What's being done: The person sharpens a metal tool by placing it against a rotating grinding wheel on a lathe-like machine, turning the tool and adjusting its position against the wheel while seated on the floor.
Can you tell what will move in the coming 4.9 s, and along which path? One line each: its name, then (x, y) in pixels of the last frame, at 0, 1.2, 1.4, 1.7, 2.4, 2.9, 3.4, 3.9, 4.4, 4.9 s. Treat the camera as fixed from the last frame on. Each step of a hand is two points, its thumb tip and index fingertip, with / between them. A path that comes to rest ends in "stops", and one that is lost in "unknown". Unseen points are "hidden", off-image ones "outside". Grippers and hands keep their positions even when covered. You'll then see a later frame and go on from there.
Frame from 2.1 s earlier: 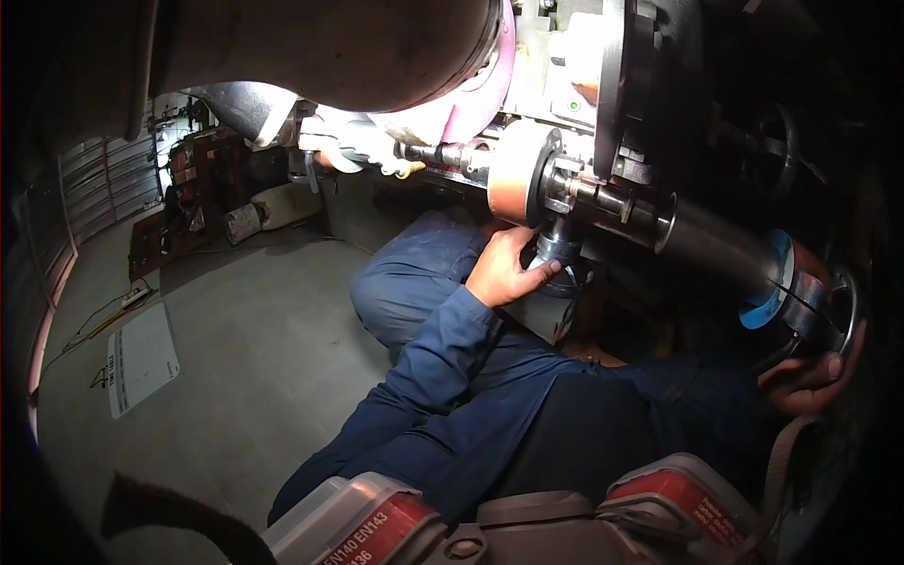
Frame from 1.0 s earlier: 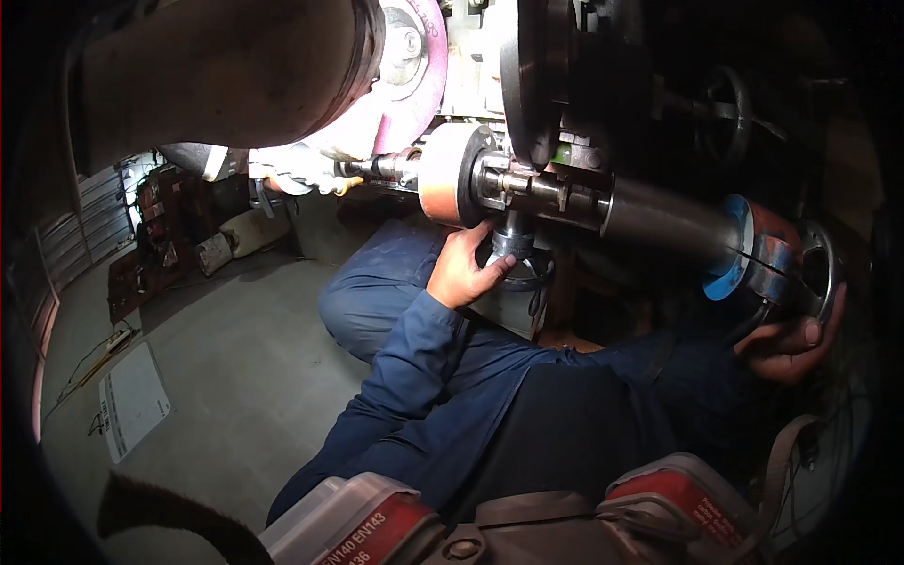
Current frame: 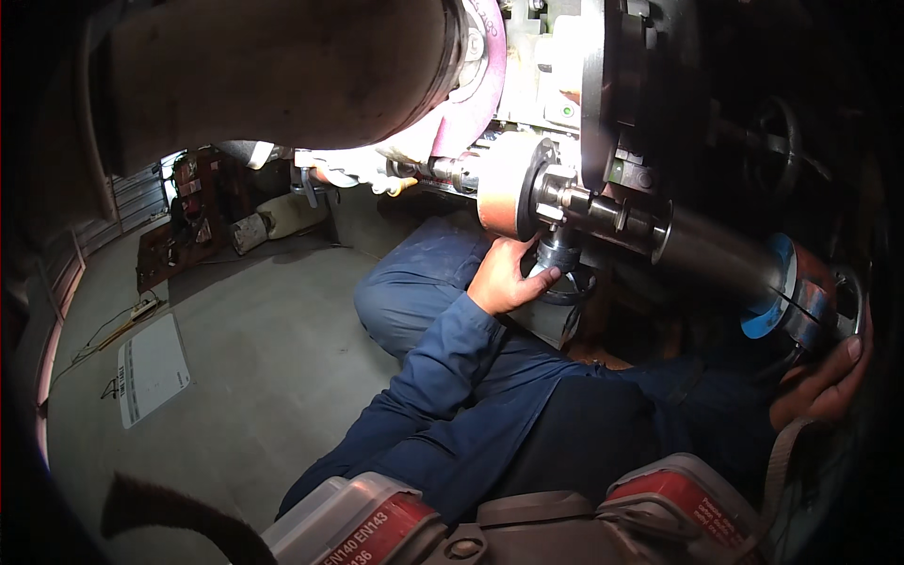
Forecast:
chrome tailstock handwheel: (846, 311) (843, 315) (842, 324) (843, 326) (840, 331) (836, 332) (800, 400) (800, 400) (796, 403) (793, 404)
left hand: (555, 275)/(551, 232) (551, 281)/(550, 228) (551, 280)/(550, 228) (551, 280)/(548, 227) (556, 275)/(552, 232) (560, 272)/(556, 235) (314, 188)/(333, 186) (312, 134)/(312, 92) (330, 101)/(341, 75) (341, 112)/(337, 102)
right hand: (859, 346)/(866, 294) (856, 346)/(859, 326) (852, 357)/(853, 343) (847, 359)/(844, 343) (834, 388)/(860, 355) (833, 389)/(856, 354) (812, 388)/(856, 399) unknown

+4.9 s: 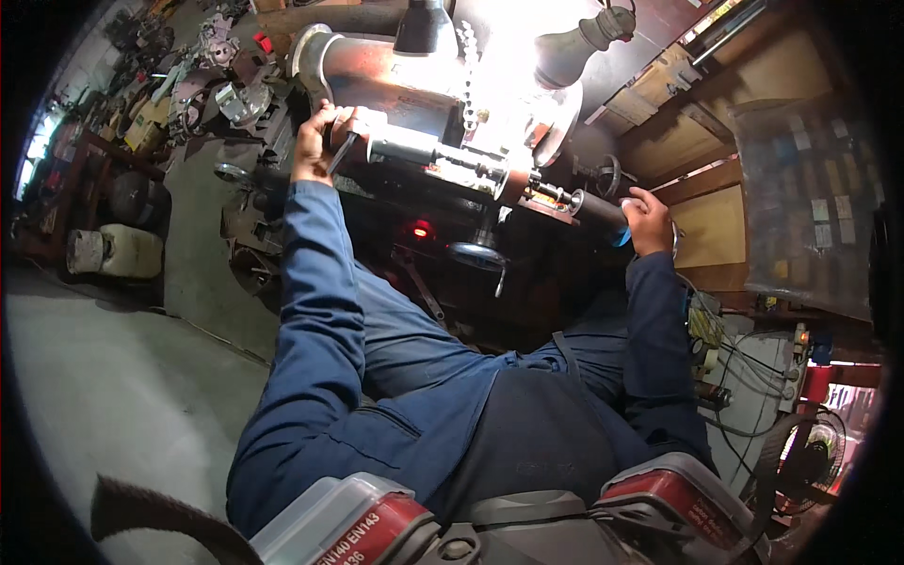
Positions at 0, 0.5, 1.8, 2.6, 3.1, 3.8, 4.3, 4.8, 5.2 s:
spoked feed handwheel with crank handle: (479, 254) (479, 254) (479, 254) (479, 265) (480, 267) (456, 290) (450, 296) (483, 264) (480, 266)
chrome tailstock handwheel: (670, 236) (675, 225) (671, 211) (671, 209) stops
left hand: (326, 110)/(323, 103) (359, 112)/(354, 101) (349, 92)/(340, 101) (477, 273)/(453, 253) (484, 289)/(462, 258) (425, 279)/(435, 272) (419, 287)/(429, 275) (481, 274)/(464, 248) (488, 285)/(465, 246)
right hand: (624, 201)/(629, 189) (631, 197)/(631, 187) (682, 231)/(682, 221) (684, 229)/(681, 218) (681, 227)/(679, 217) (682, 231)/(677, 222) (682, 229)/(678, 220) (680, 225)/(676, 216) (679, 223)/(677, 213)

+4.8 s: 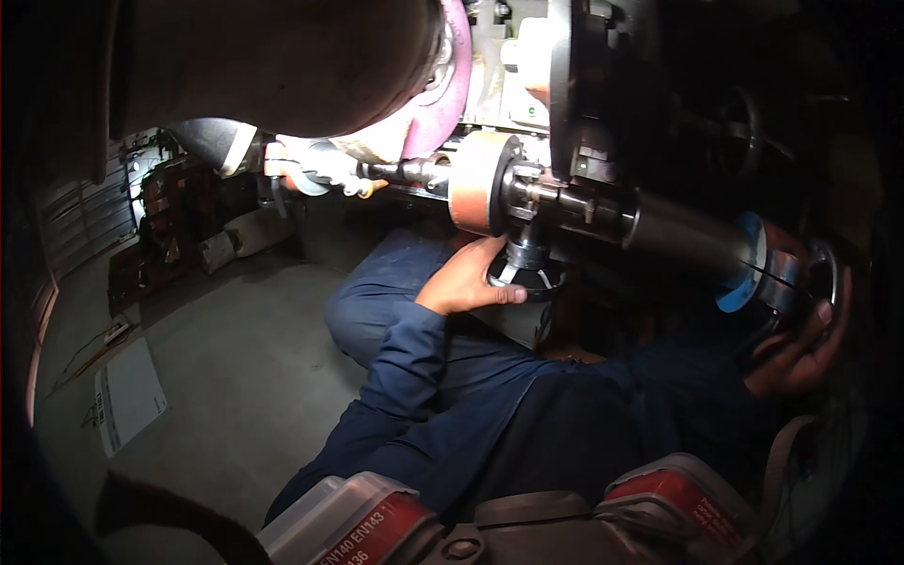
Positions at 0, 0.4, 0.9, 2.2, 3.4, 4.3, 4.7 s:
chrome tailstock handwheel: (823, 282) (822, 280) (822, 281) (824, 283) (821, 270) (819, 276) (816, 266)
left hand: (524, 286)/(518, 236) (536, 297)/(521, 231) (540, 296)/(515, 240) (544, 297)/(520, 234) (541, 301)/(521, 240) (540, 291)/(519, 234) (394, 184)/(427, 175)
right hand: (831, 308)/(840, 268) (831, 307)/(842, 268) (831, 307)/(841, 267) (825, 328)/(844, 290) (830, 294)/(831, 276) (833, 278)/(838, 239) (831, 259)/(837, 226)

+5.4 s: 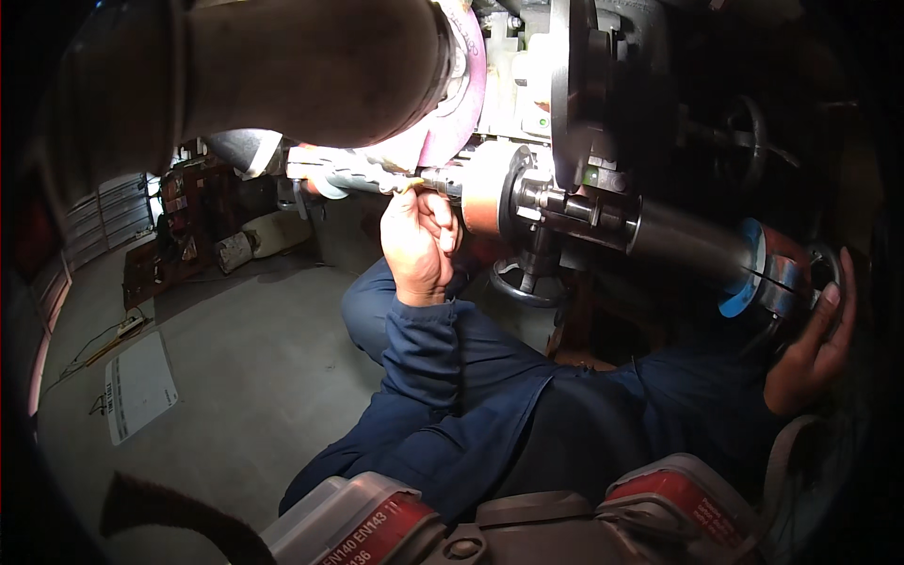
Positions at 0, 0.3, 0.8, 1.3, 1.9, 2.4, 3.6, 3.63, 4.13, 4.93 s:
left hand: (401, 188)/(430, 190) (396, 189)/(419, 176) (399, 183)/(421, 172) (394, 182)/(427, 185) (386, 192)/(433, 192) (390, 192)/(432, 190) (446, 184)/(460, 185) (446, 184)/(459, 187) (472, 200)/(459, 185) (479, 196)/(462, 185)

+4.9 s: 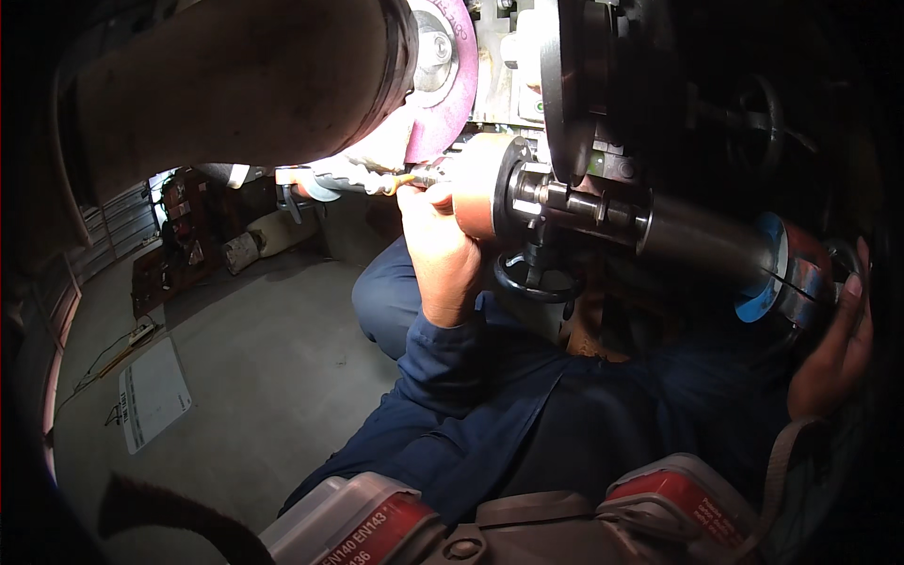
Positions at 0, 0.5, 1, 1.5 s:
left hand: (474, 190)/(455, 178) (478, 190)/(455, 179) (453, 185)/(455, 180) (478, 191)/(459, 174)

